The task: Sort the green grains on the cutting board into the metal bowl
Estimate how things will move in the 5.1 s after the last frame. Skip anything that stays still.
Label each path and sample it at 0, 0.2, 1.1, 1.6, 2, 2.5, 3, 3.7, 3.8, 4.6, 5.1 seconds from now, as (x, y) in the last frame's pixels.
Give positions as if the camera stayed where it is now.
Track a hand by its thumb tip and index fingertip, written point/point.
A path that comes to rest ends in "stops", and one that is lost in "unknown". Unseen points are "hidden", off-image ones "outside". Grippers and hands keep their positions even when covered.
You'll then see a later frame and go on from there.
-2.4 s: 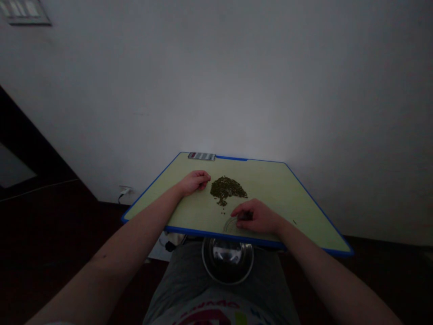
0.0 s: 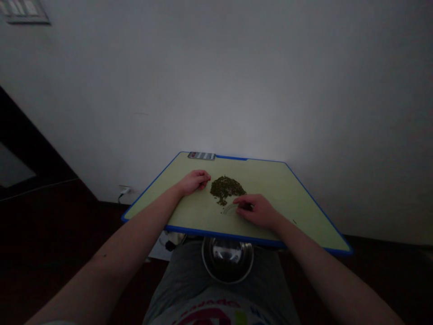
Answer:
clear plastic protractor: (231, 209) (230, 203) (227, 216) (227, 218) (228, 218) (228, 219) (228, 218) (228, 219) (228, 219) (226, 222) (227, 222)
left hand: (211, 178)/(208, 180) (211, 178)/(208, 180) (211, 178)/(208, 181) (211, 179)/(208, 181) (212, 182)/(208, 185) (197, 257)/(191, 269) (206, 245)/(209, 247) (208, 250)/(210, 260) (205, 257)/(204, 264) (200, 168)/(196, 174) (198, 174)/(195, 179)
right hand: (239, 211)/(233, 205) (238, 205)/(231, 198) (233, 215)/(225, 207) (233, 217)/(225, 209) (233, 217)/(226, 209) (234, 218)/(226, 208) (234, 219)/(226, 210) (234, 219)/(226, 209) (234, 219)/(226, 210) (232, 221)/(225, 211) (233, 223)/(225, 213)

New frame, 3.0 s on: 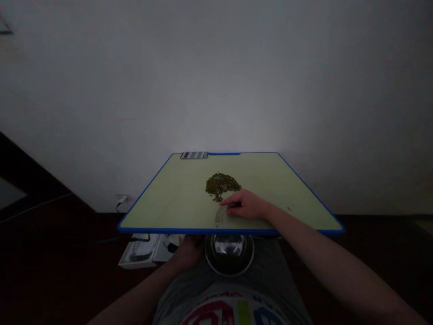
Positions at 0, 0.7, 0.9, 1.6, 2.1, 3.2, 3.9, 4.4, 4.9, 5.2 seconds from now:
clear plastic protractor: (223, 214) (223, 215) (223, 215) (222, 218) (223, 219) (226, 196) (226, 198) (223, 206) (225, 217) (225, 215)
left hand: (205, 243)/(210, 244) (208, 248)/(211, 257) (204, 255)/(205, 261) (192, 168)/(188, 175) (191, 175)/(188, 179) stops
right hand: (229, 214)/(221, 206) (229, 214)/(220, 206) (229, 214)/(221, 206) (228, 216)/(220, 208) (228, 218)/(220, 210) (230, 198)/(225, 192) (232, 199)/(228, 193) (229, 205)/(223, 199) (230, 217)/(225, 211) (230, 216)/(226, 210)

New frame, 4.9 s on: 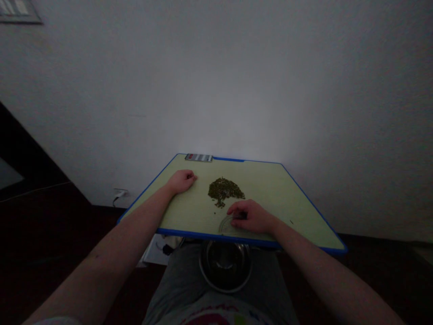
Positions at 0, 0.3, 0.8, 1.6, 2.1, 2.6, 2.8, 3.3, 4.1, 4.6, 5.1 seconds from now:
clear plastic protractor: (228, 224) (228, 221) (227, 204) (224, 220) (226, 225) (229, 225) (229, 224) (231, 204) (234, 202) (236, 199) (236, 199)
right hand: (234, 224)/(229, 217) (234, 223)/(229, 216) (231, 206)/(227, 200) (229, 221)/(223, 211) (231, 225)/(224, 215) (234, 225)/(227, 217) (234, 226)/(227, 217) (237, 207)/(232, 200) (241, 204)/(237, 199) (243, 201)/(240, 197) (243, 201)/(240, 196)

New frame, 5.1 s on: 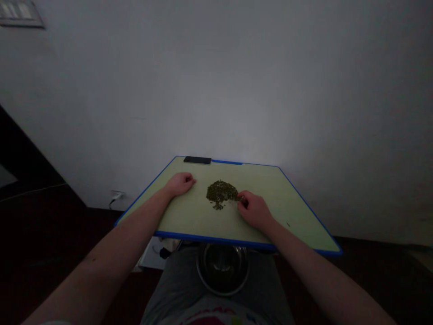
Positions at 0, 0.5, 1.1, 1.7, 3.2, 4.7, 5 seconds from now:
clear plastic protractor: (234, 201) (233, 201) (231, 204) (225, 211) (231, 205) (225, 224) (227, 228)
right hand: (241, 203)/(237, 198) (240, 202)/(236, 196) (238, 204)/(233, 198) (232, 209)/(225, 202) (237, 204)/(234, 199) (231, 222)/(224, 215) (233, 227)/(226, 221)

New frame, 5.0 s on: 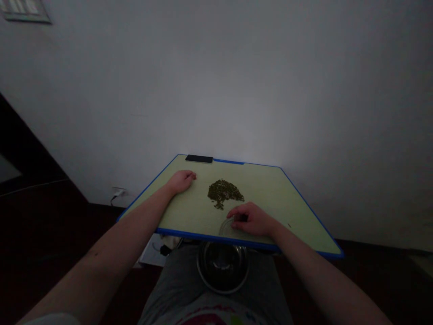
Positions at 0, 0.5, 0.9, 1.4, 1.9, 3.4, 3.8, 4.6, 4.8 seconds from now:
clear plastic protractor: (228, 227) (231, 205) stops
left hand: (195, 175)/(195, 180) (188, 175)/(192, 180) (193, 175)/(192, 175) (198, 167)/(197, 163) (201, 167)/(201, 162) (203, 166)/(201, 163) (203, 166)/(201, 164) (204, 166)/(203, 160) (203, 166)/(196, 161)
right hand: (234, 226)/(227, 220) (238, 206)/(234, 201) stops

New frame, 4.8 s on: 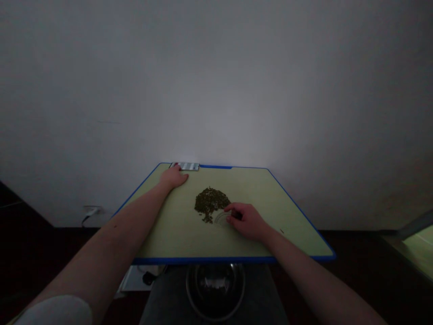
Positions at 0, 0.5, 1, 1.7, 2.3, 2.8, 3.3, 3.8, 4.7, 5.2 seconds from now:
clear plastic protractor: (223, 217) (222, 216) (222, 216) (219, 218) (215, 226) (218, 231) (218, 244) (219, 246) (220, 217) (217, 219)
left hand: (189, 174)/(181, 170) (180, 183)/(172, 185) (179, 190)/(170, 194) (180, 193)/(172, 196) stops
right hand: (230, 219)/(225, 213) (229, 217)/(225, 211) (229, 217)/(225, 211) (225, 217)/(219, 210) (222, 225)/(215, 216) (222, 232)/(217, 222) (224, 244)/(218, 235) (225, 245)/(218, 237) (226, 217)/(222, 211) (223, 219)/(218, 212)

